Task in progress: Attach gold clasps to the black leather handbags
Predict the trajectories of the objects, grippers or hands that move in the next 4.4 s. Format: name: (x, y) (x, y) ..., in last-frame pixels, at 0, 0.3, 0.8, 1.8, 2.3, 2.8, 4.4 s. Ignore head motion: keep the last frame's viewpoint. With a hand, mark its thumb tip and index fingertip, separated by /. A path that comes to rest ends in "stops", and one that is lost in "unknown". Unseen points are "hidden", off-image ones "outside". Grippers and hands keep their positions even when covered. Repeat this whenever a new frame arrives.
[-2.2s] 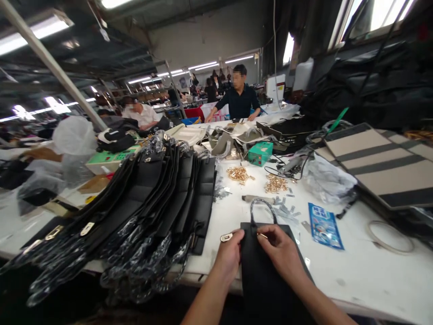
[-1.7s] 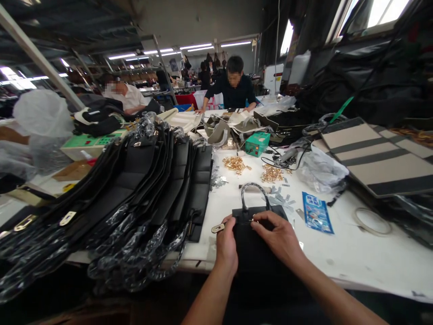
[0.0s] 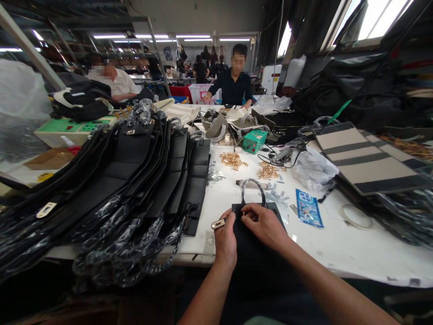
black leather handbag panel: (258, 251) (259, 250) (260, 249) (266, 245) (260, 227) hidden (264, 238)
small gold clasp fitting: hidden hidden hidden hidden (245, 161) (246, 160) (282, 216)
left hand: (232, 213)/(232, 209) (234, 214)/(234, 209) (235, 214)/(235, 209) (243, 212)/(240, 212) (243, 211)/(243, 214) unknown
right hand: (244, 217)/(242, 214) (245, 216)/(240, 215) (245, 215)/(241, 211) (260, 222)/(258, 218) (248, 162)/(247, 163) (248, 162)/(248, 163) (283, 217)/(282, 221)

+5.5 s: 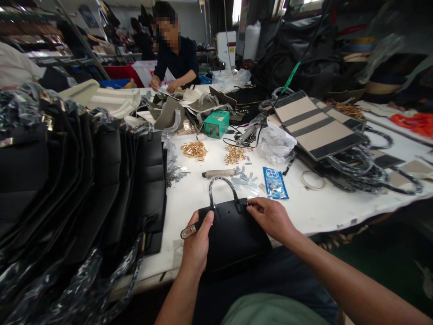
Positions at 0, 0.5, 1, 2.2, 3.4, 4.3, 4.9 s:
black leather handbag panel: (233, 233) (234, 233) (236, 236) (239, 248) (239, 245) (221, 266) (233, 256)
small gold clasp fitting: (248, 204) (250, 204) (246, 205) (252, 212) (249, 210) hidden hidden
right hand: (250, 207)/(247, 205) (248, 209)/(245, 209) (245, 208)/(243, 207) (253, 216)/(249, 213) (250, 215)/(246, 211) (238, 302)/(230, 263) (218, 260)/(212, 224)

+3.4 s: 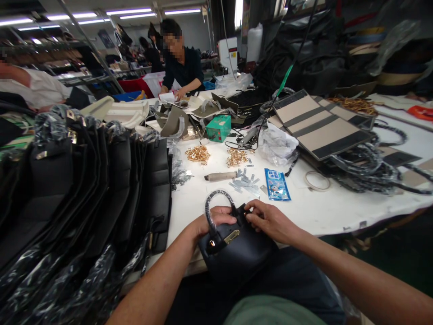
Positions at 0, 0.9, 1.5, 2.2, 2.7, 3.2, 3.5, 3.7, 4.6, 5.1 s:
black leather handbag panel: (237, 246) (215, 263) (227, 255) (230, 221) (228, 232) (230, 233) (227, 219) (223, 215) (220, 223) (230, 232)
gold clasp: hidden hidden hidden (244, 158) (213, 195) (212, 200) (212, 200) (212, 200) (213, 206) (213, 202)
left hand: (236, 222)/(240, 220) (214, 224)/(221, 215) (183, 228)/(205, 212) (202, 203)/(195, 189) (214, 203)/(214, 199) (213, 203)/(215, 198) (215, 203)/(218, 199) (217, 206)/(213, 196) (218, 207)/(217, 202) (216, 205)/(217, 200)
right hand: (247, 216)/(245, 213) (230, 297)/(223, 260) (214, 259)/(208, 224) (245, 161)/(242, 161) (219, 198)/(211, 187) (219, 199)/(214, 197) (218, 203)/(210, 205) (218, 201)/(213, 204) (215, 205)/(220, 211) (217, 204)/(219, 208)

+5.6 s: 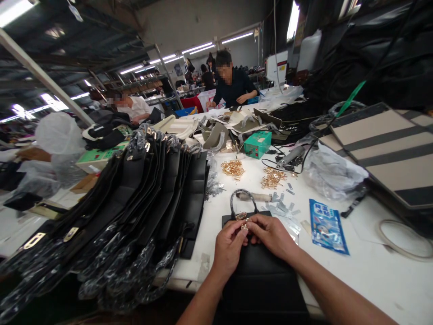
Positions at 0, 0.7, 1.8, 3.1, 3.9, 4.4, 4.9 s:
black leather handbag panel: (258, 269) (258, 267) (245, 253) (247, 263) (247, 263) stops
gold clasp: (244, 227) (245, 224) (242, 240) (246, 218) stops
left hand: (246, 230)/(248, 222) (247, 228)/(247, 220) (239, 221)/(229, 211) (220, 216)/(244, 222) (221, 216)/(243, 220) stops
right hand: (247, 223)/(247, 231) (248, 222)/(244, 224) (244, 241)/(242, 241) (247, 220)/(243, 219) (248, 224)/(242, 222) (248, 223)/(243, 222) (249, 223)/(248, 224)

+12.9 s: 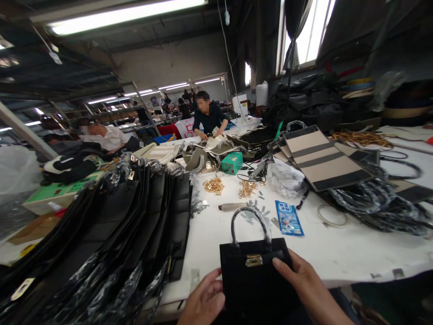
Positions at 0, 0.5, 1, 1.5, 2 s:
black leather handbag panel: (258, 282) (251, 259) (244, 249) (246, 252) (244, 263)
small gold clasp fitting: hidden hidden hidden (234, 190) (226, 225)
left hand: (222, 296)/(228, 271) (226, 234)/(232, 233) (220, 229)/(223, 229) (220, 235)/(226, 232) (220, 233)/(224, 229)
right hand: (276, 258)/(265, 250) (255, 224)/(253, 218) (240, 190)/(240, 189) (237, 191)/(237, 193) (230, 220)/(230, 224)

